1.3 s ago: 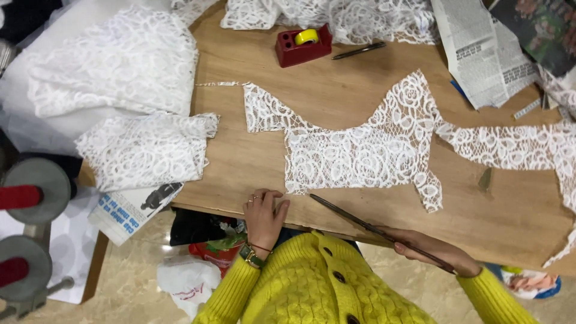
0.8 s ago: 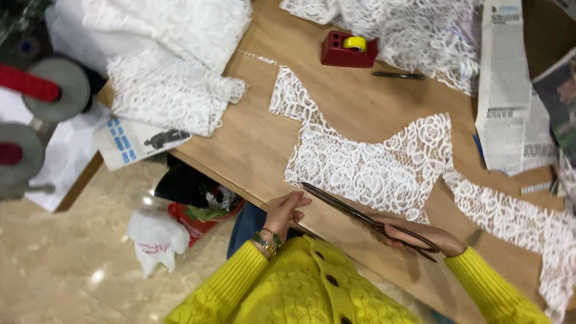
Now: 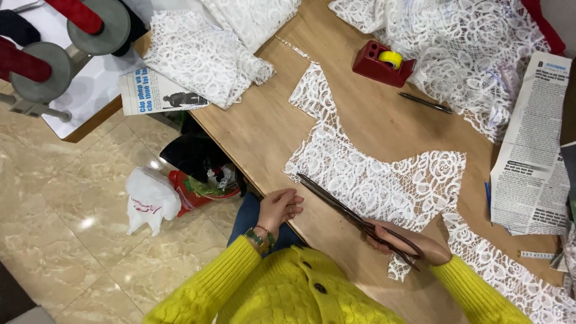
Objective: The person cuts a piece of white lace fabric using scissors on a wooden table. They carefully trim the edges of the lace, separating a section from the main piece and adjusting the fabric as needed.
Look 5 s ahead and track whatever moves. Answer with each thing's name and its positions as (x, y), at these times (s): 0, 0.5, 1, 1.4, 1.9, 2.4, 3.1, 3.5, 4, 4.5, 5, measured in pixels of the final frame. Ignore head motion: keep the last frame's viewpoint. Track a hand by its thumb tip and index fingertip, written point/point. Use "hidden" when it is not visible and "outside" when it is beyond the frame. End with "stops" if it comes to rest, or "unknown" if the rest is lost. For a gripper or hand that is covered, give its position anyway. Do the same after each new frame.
large metal scissors: (360, 222) (358, 217) (356, 212) (356, 210) (357, 208) (355, 210) (345, 261) (314, 252) (319, 298) (340, 301) (329, 283)
left hand: (293, 190)/(296, 190) (297, 181)/(299, 182) (299, 184)/(301, 185) (300, 181)/(302, 184) (300, 181)/(302, 182) (299, 181)/(300, 182) (285, 169)/(283, 162) (312, 189)/(321, 172) (348, 211)/(362, 206) (354, 214)/(368, 216) (364, 211)/(375, 207)
right hand: (374, 220)/(353, 219) (367, 219)/(348, 218) (364, 212)/(345, 211) (368, 213)/(351, 209) (363, 213)/(349, 207) (353, 213)/(342, 212) (360, 273)/(334, 255) (325, 270)/(306, 241) (326, 318)/(318, 278) (347, 319)/(332, 285) (335, 295)/(324, 264)

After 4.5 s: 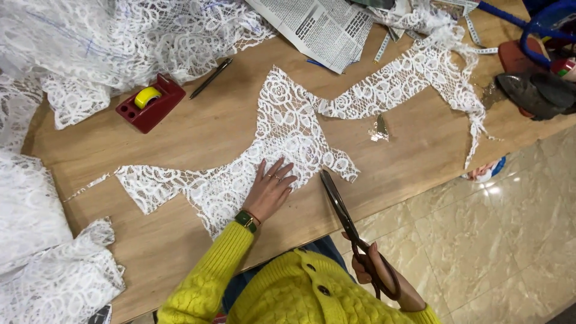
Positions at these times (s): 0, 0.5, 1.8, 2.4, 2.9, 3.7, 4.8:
large metal scissors: (356, 238) (336, 247) (317, 238) (306, 225) (296, 220) (288, 213) (279, 194)
left hand: (290, 187)/(296, 177) (290, 177)/(291, 165) (293, 170)/(304, 154) (295, 160)/(306, 148) (293, 160)/(304, 146) (290, 158)/(303, 145) (279, 160)/(303, 145)
right hand: (371, 241)/(342, 235) (346, 250)/(321, 239) (316, 240)/(302, 238) (306, 227)/(290, 228) (292, 223)/(280, 231) (288, 213)/(272, 218) (279, 192)/(265, 194)

